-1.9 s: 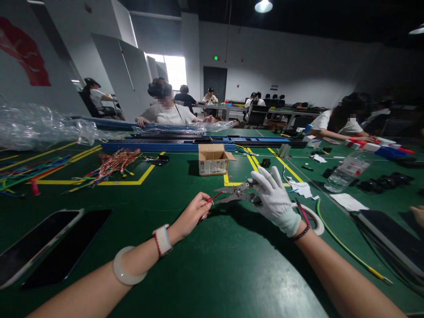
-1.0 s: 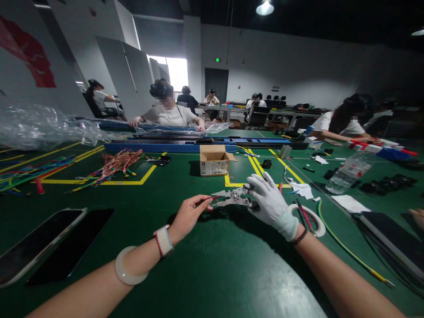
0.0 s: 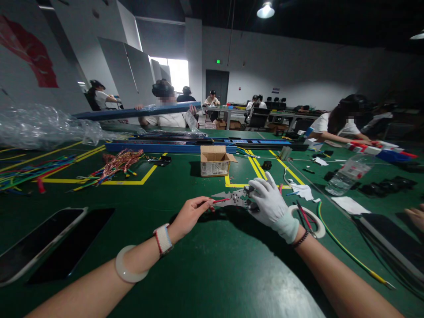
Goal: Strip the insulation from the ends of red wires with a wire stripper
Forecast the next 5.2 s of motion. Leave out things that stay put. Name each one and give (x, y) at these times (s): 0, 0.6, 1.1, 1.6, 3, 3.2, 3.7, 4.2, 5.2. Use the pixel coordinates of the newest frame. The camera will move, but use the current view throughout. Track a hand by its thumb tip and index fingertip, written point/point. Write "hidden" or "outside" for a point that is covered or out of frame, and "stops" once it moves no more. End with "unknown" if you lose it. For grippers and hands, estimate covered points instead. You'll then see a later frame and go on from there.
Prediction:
metal wire stripper: (238, 198) (240, 200) (239, 198) (240, 199) (239, 201) (240, 200) (240, 200) (239, 199) (267, 174)
left hand: (214, 201)/(217, 206) (216, 204)/(218, 203) (215, 202)/(217, 204) (215, 202)/(216, 204) (218, 209)/(221, 212) (217, 209)/(221, 210) (217, 210)/(223, 208) (217, 208)/(221, 207) (219, 214)/(223, 213)
right hand: (252, 203)/(249, 198) (250, 204)/(247, 197) (252, 203)/(248, 199) (250, 206)/(252, 204) (253, 203)/(248, 196) (251, 204)/(249, 199) (251, 205)/(253, 207) (245, 206)/(248, 213) (265, 184)/(264, 178)

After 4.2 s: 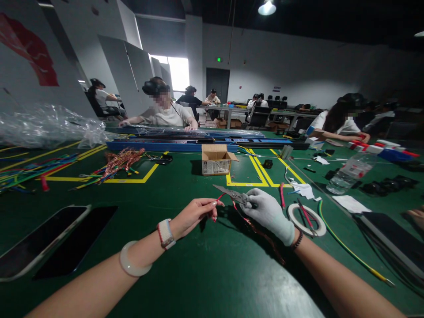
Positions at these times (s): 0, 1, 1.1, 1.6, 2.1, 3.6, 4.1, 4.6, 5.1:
metal wire stripper: (240, 198) (269, 173) (277, 173) (256, 182) (247, 190) (233, 198) (233, 198) (232, 199) (243, 185)
red wire with exposed copper strands: (218, 200) (223, 202) (225, 201) (218, 196) (219, 198) (222, 208) (221, 208) (220, 205) (210, 186)
left hand: (219, 206)/(223, 205) (221, 212)/(225, 211) (221, 211)/(225, 210) (222, 210)/(222, 207) (223, 214)/(225, 202) (224, 216)/(227, 210) (224, 215)/(226, 211) (224, 212)/(225, 210) (214, 196)/(216, 191)
right hand: (246, 204)/(250, 211) (266, 183)/(266, 176) (270, 179)/(267, 177) (255, 190)/(251, 189) (250, 199)/(245, 203) (243, 209)/(240, 192) (242, 207)/(239, 197) (241, 208)/(241, 207) (245, 197)/(250, 205)

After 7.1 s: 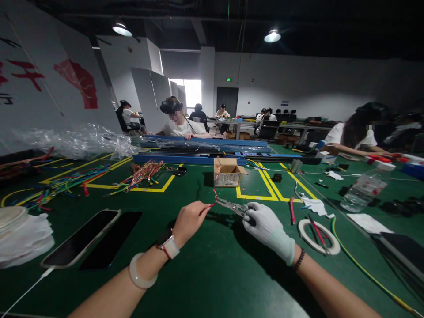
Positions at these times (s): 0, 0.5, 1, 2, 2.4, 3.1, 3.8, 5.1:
metal wire stripper: (239, 209) (240, 213) (239, 211) (239, 215) (240, 225) (242, 212) (246, 230) (244, 210)
red wire with exposed copper strands: (213, 204) (215, 205) (216, 204) (219, 207) (220, 211) (224, 197) (223, 200) (225, 212)
left hand: (208, 208)/(211, 209) (215, 211)/(216, 210) (216, 209)/(222, 213) (220, 215)/(223, 218) (218, 217)/(222, 223) (226, 205)/(225, 205) (222, 205)/(223, 208) (223, 213)/(226, 215)
right hand: (247, 217)/(248, 221) (242, 219)/(248, 225) (244, 217)/(246, 220) (242, 226)/(252, 236) (247, 235)/(261, 253) (245, 228)/(254, 242) (253, 238)/(244, 254) (255, 218)/(251, 208)

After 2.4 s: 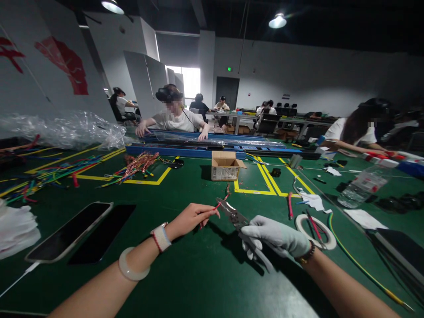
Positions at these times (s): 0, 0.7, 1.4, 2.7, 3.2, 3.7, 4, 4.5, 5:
metal wire stripper: (238, 220) (240, 207) (244, 225) (242, 205) stops
red wire with exposed copper strands: (217, 206) (222, 191) (220, 194) (222, 206) (224, 208) (225, 208) (224, 209) (222, 208) (220, 210)
left hand: (215, 211)/(219, 217) (223, 199)/(222, 199) (219, 199)/(220, 202) (220, 208)/(224, 210) (220, 210)/(224, 215) (220, 210)/(225, 211) (220, 210)/(225, 209) (218, 212)/(225, 210) (219, 212)/(223, 212)
right hand: (245, 231)/(259, 249) (243, 223)/(251, 237) (251, 234)/(241, 250) (253, 212)/(249, 202) (252, 212)/(249, 204) (252, 212)/(249, 207) (251, 213)/(251, 210) stops

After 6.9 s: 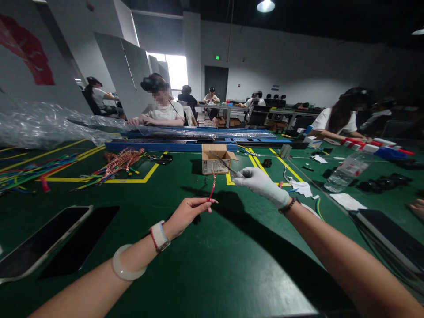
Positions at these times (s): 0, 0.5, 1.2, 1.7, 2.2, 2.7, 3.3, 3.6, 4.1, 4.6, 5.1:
metal wire stripper: (233, 172) (221, 163) (245, 188) (238, 195) (235, 201) (237, 201) (233, 197) (233, 196) (233, 200) (230, 206) (230, 205)
left hand: (212, 204)/(216, 202) (210, 202)/(210, 210) (210, 205)/(215, 203) (197, 196)/(202, 192) (199, 198)/(204, 194) (210, 201)/(213, 198) (209, 203)/(212, 210) (209, 202)/(214, 206) (210, 199)/(215, 196) (210, 201)/(214, 201) (209, 197)/(213, 198)
right hand: (233, 181)/(242, 184) (225, 164)/(223, 169) (245, 198)/(251, 204) (244, 205)/(246, 210) (237, 211)/(240, 214) (234, 208)/(243, 215) (238, 206)/(241, 207) (239, 206)/(241, 206) (235, 210)/(241, 222) (240, 208)/(249, 232) (235, 212)/(235, 228)

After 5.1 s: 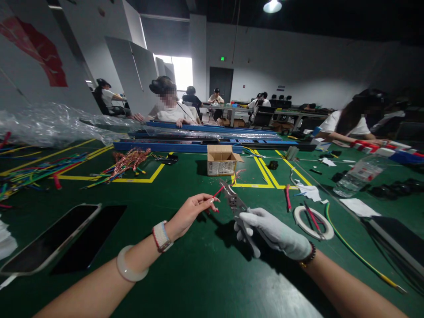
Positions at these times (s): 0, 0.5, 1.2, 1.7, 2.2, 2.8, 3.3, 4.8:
metal wire stripper: (237, 208) (236, 209) (257, 192) (240, 200) stops
red wire with exposed copper strands: (219, 192) (214, 190) (220, 196) (221, 203) (223, 204) (222, 204) (221, 203) (218, 202)
right hand: (242, 215)/(242, 232) (246, 222)/(238, 234) (252, 206)/(258, 208) (252, 210)/(244, 197) (252, 211)/(245, 196) (250, 213)/(244, 198) (252, 210)/(249, 207) (252, 206)/(252, 206)

